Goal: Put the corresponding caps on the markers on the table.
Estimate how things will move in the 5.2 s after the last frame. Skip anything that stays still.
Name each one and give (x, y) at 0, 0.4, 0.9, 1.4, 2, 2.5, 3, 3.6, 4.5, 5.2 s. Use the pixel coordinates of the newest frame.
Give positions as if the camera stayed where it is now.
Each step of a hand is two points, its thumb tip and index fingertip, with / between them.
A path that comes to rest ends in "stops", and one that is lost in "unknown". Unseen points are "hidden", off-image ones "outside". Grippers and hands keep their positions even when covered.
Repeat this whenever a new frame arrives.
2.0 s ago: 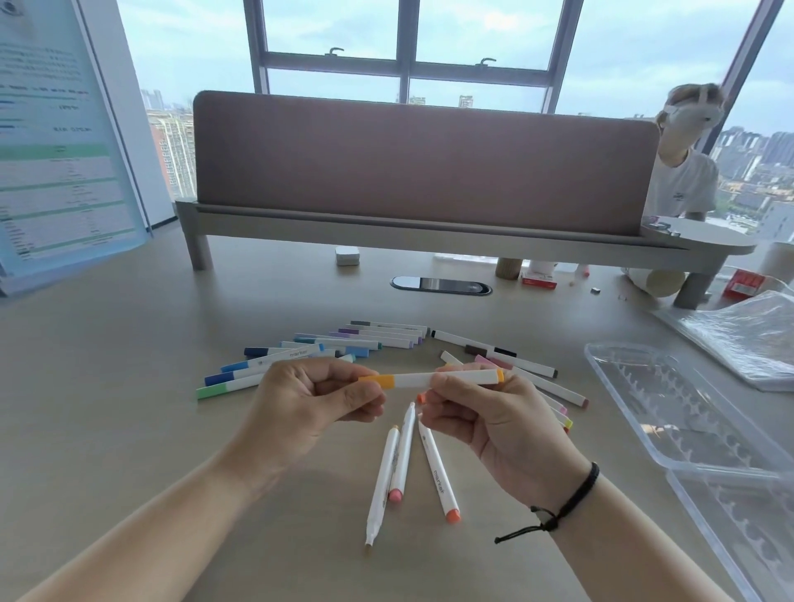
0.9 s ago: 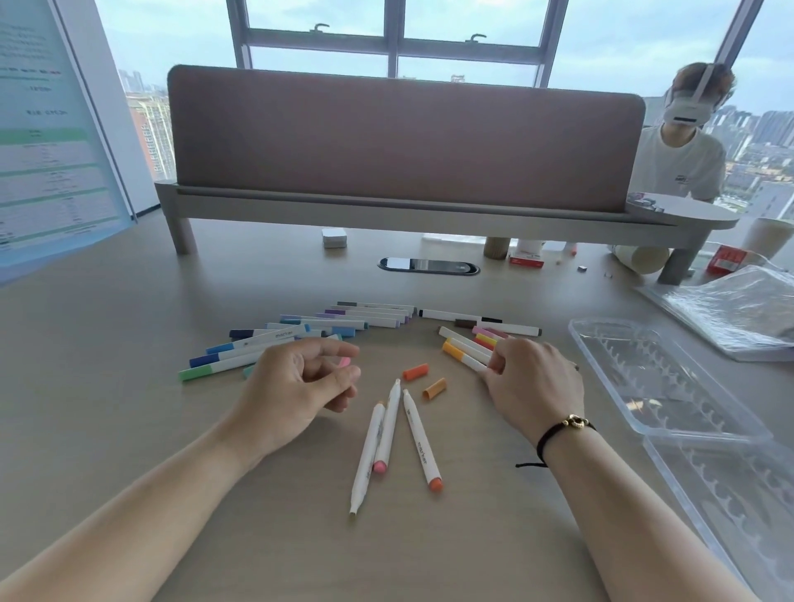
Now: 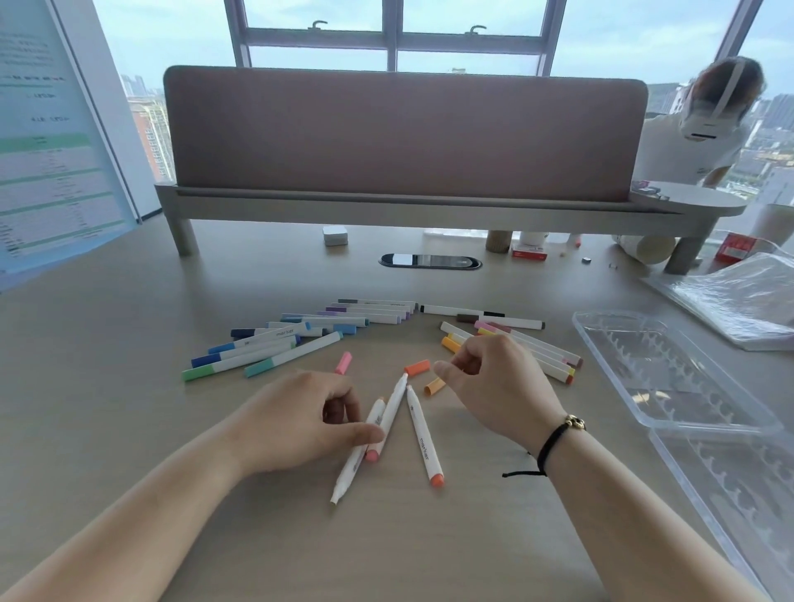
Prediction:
white marker with ochre end: (357, 452) (339, 406) (331, 348) (312, 317) (333, 328) (334, 328) (348, 344) (351, 350) (460, 358) (465, 357)
ochre marker cap: (433, 387) (433, 387) (433, 387) (429, 374) (405, 356) (406, 355) (416, 346) (414, 350) hidden (510, 386)
left hand: (388, 433)/(357, 428) (352, 406)/(330, 415) (325, 337)/(331, 328) (309, 324)/(313, 306) (336, 341)/(336, 318) (337, 346)/(340, 322) (359, 350)/(351, 350) (354, 358)/(356, 361) (325, 335)/(328, 339) (336, 353)/(340, 346)
right hand: (435, 359)/(459, 379) (436, 362)/(457, 380) (446, 379)/(429, 361) (431, 373)/(427, 374) (407, 371)/(408, 356) (408, 366)/(409, 355) (414, 360)/(407, 349) (410, 361)/(403, 361) (485, 360)/(489, 373) (380, 400)/(385, 388)

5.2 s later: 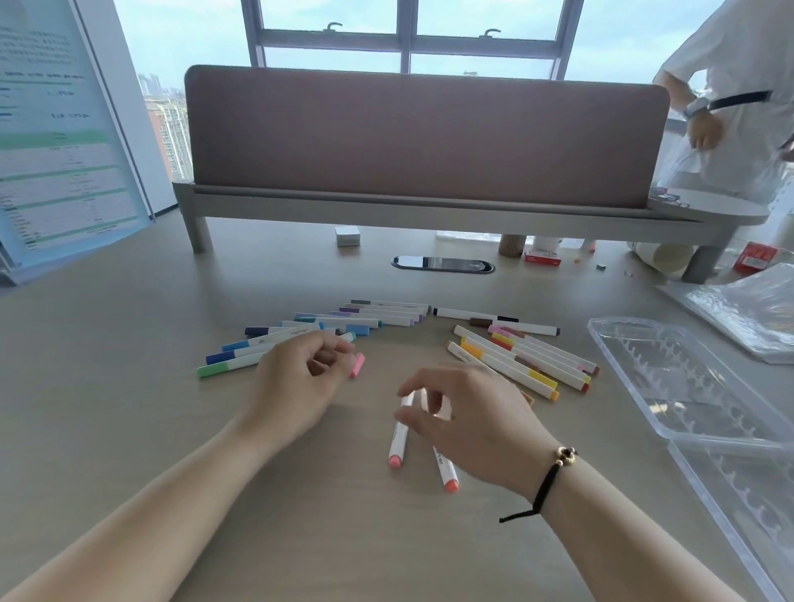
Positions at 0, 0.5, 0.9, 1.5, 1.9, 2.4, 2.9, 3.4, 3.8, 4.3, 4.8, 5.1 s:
white marker with pink end: (402, 429) (400, 409) (430, 367) (463, 327) (444, 343) (445, 343) (495, 329) (482, 374) (485, 382) stops
pink marker cap: (357, 365) (355, 367) (360, 358) (373, 348) (384, 358) (390, 367) (442, 320) (450, 354) (446, 359) stops
white marker with orange end: (444, 464) (444, 464) (444, 464) (444, 464) (444, 464) (444, 464) (444, 464) (444, 464) (475, 441) (522, 337) (506, 341) (474, 321)
orange marker cap: (428, 371) (428, 371) (428, 371) (428, 371) (428, 371) (428, 371) (428, 371) (428, 371) (428, 371) (442, 369) (389, 366) (361, 352)
left hand: (351, 354)/(355, 347) (356, 381)/(361, 372) (357, 371)/(359, 348) (371, 361)/(376, 346) (375, 369)/(383, 359) (384, 376)/(392, 372) (368, 361)/(366, 342) (368, 375)/(373, 357) (362, 377)/(373, 360) (438, 372)/(451, 355) (387, 362)/(402, 345) (359, 355)/(348, 346)
right hand: (396, 402)/(400, 391) (404, 414)/(407, 409) (441, 358)/(412, 349) (455, 322)/(439, 330) (432, 340)/(414, 351) (429, 345)/(411, 354) (475, 330)/(469, 323) (470, 382)/(473, 380) (429, 417)/(453, 427) (482, 314)/(477, 327) (477, 320)/(466, 316) (448, 341)/(436, 335)

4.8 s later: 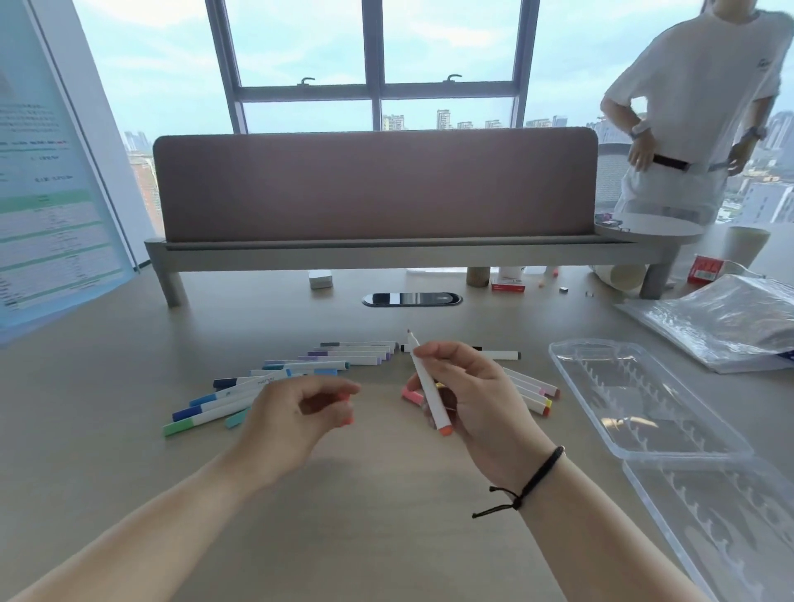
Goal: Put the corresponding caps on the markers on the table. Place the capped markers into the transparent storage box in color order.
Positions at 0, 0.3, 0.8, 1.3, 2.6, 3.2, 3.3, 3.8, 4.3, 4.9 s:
white marker with orange end: (428, 384) (413, 366) (403, 376) (401, 386) (356, 381) stops
orange marker cap: (346, 410) (316, 399) (335, 406) (343, 408) (316, 391) stops
transparent storage box: (687, 460) (687, 460) (687, 460) (687, 460) (687, 460) (687, 460) (687, 460) (688, 480) (614, 542) (361, 527)
left hand: (346, 405)/(358, 388) (308, 403)/(303, 393) (320, 425)/(322, 404) (331, 421)/(335, 409) (306, 410)/(309, 402) (385, 461)/(380, 466) (448, 457)/(440, 457) (748, 562)/(694, 498) (514, 546)/(529, 540) (254, 453)/(269, 461)
right hand: (424, 359)/(412, 356) (395, 382)/(386, 376) (389, 383)/(378, 386) (376, 396)/(363, 403) (409, 399)/(405, 401) (558, 447)/(568, 459) (638, 459)/(642, 456) (777, 541)/(758, 492) outside (307, 534)/(310, 462)

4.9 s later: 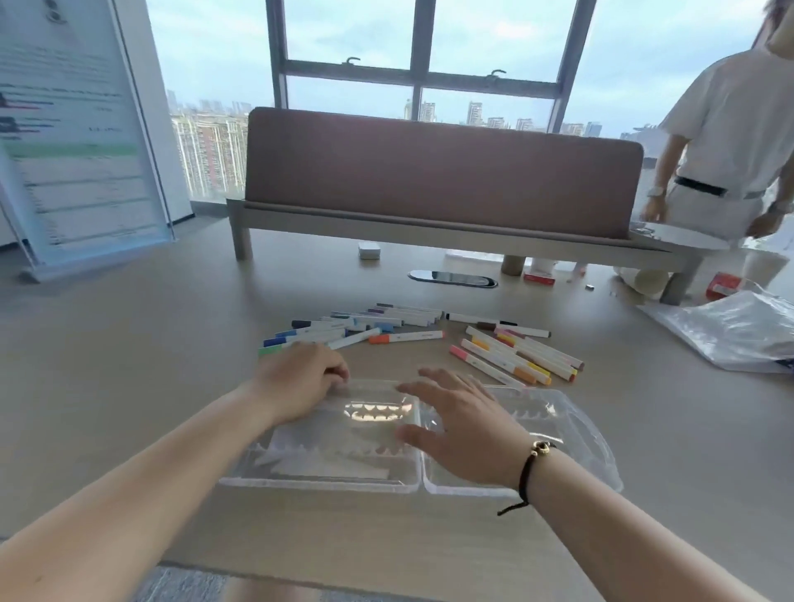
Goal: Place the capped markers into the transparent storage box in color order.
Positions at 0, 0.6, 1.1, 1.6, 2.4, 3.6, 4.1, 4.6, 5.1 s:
transparent storage box: (422, 437) (416, 417) (426, 422) (454, 413) stops
white marker with black cap: (481, 319) (481, 319) (481, 319) (458, 317) (397, 319) (326, 402) (322, 407) (317, 407) (314, 409)
left hand: (338, 374)/(348, 383) (347, 357)/(358, 358) (350, 362)/(361, 359) (357, 353)/(365, 341) (361, 345)/(372, 338) (344, 346)/(304, 360) (341, 358)/(314, 364) (347, 358)/(317, 362) (339, 374)/(322, 372)
right hand: (394, 426)/(391, 381) (390, 384)/(393, 347) (410, 391)/(404, 357) (461, 314)/(461, 304) (411, 293)/(410, 296) (306, 405)/(317, 399) (310, 403)/(310, 396) (313, 402)/(301, 392) (309, 422)/(300, 393)

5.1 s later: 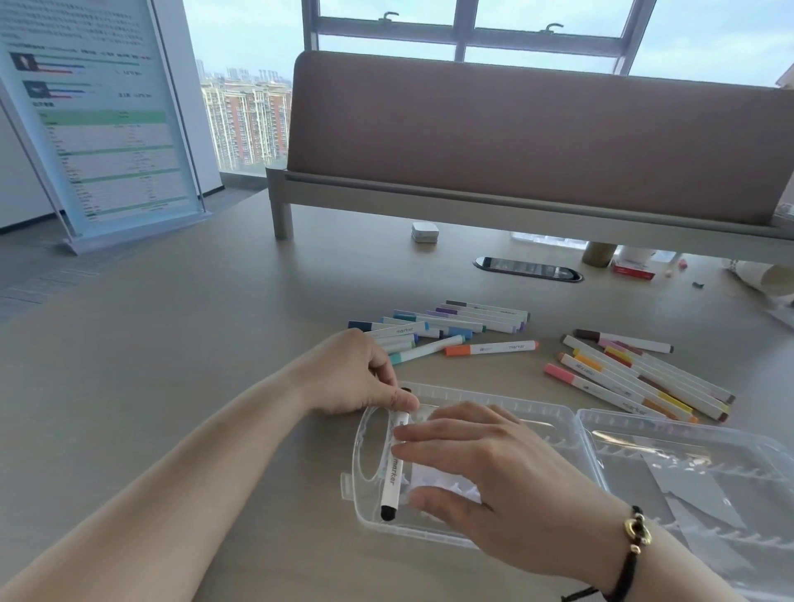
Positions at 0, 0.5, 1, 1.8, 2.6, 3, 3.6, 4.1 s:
white marker with dark brown cap: (623, 340) (623, 340) (623, 340) (595, 337) (510, 332) (444, 440) (416, 450) (413, 462)
left hand: (423, 404)/(397, 397) (404, 350)/(371, 372) (420, 368)/(400, 381) (457, 396)/(453, 394) (438, 358)/(439, 366) (460, 353)/(459, 368) (430, 369)/(433, 378) (431, 391)/(430, 385)
right hand: (402, 492)/(381, 439) (400, 496)/(374, 451) (407, 489)/(380, 451) (603, 333)/(599, 334) (504, 308)/(504, 308) (437, 390)/(462, 387) (422, 444)/(433, 419) (420, 463)/(397, 436)

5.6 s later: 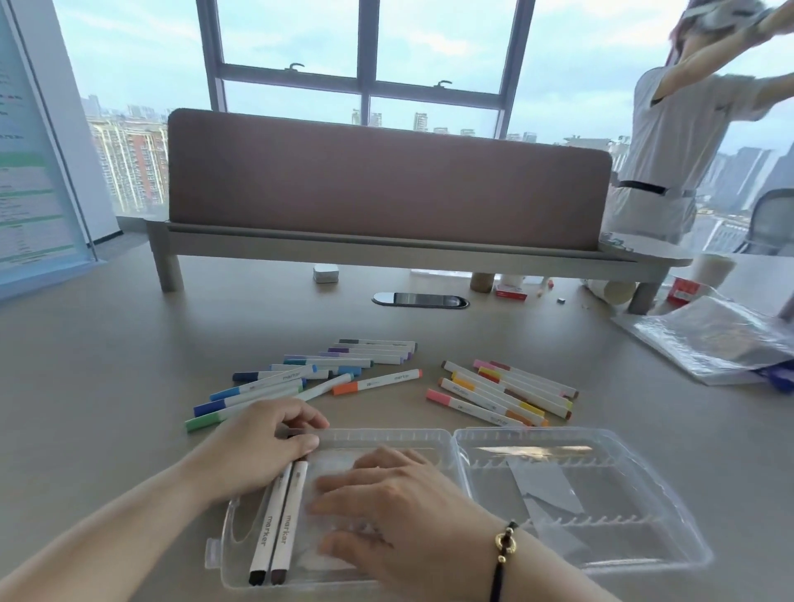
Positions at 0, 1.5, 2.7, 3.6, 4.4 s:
white marker with dark brown cap: (290, 513) (358, 507) stops
white marker with tan cap: (480, 381) (483, 379) (397, 430) (375, 501) (374, 501)
left hand: (318, 438)/(330, 428) (367, 417)/(373, 420) (402, 429)/(400, 415) (395, 482)/(382, 414) (393, 489)/(375, 427)
right hand: (315, 539)/(296, 499) (502, 391)/(503, 395) (430, 396)/(415, 397) (392, 463)/(382, 453) (409, 457)/(361, 475)

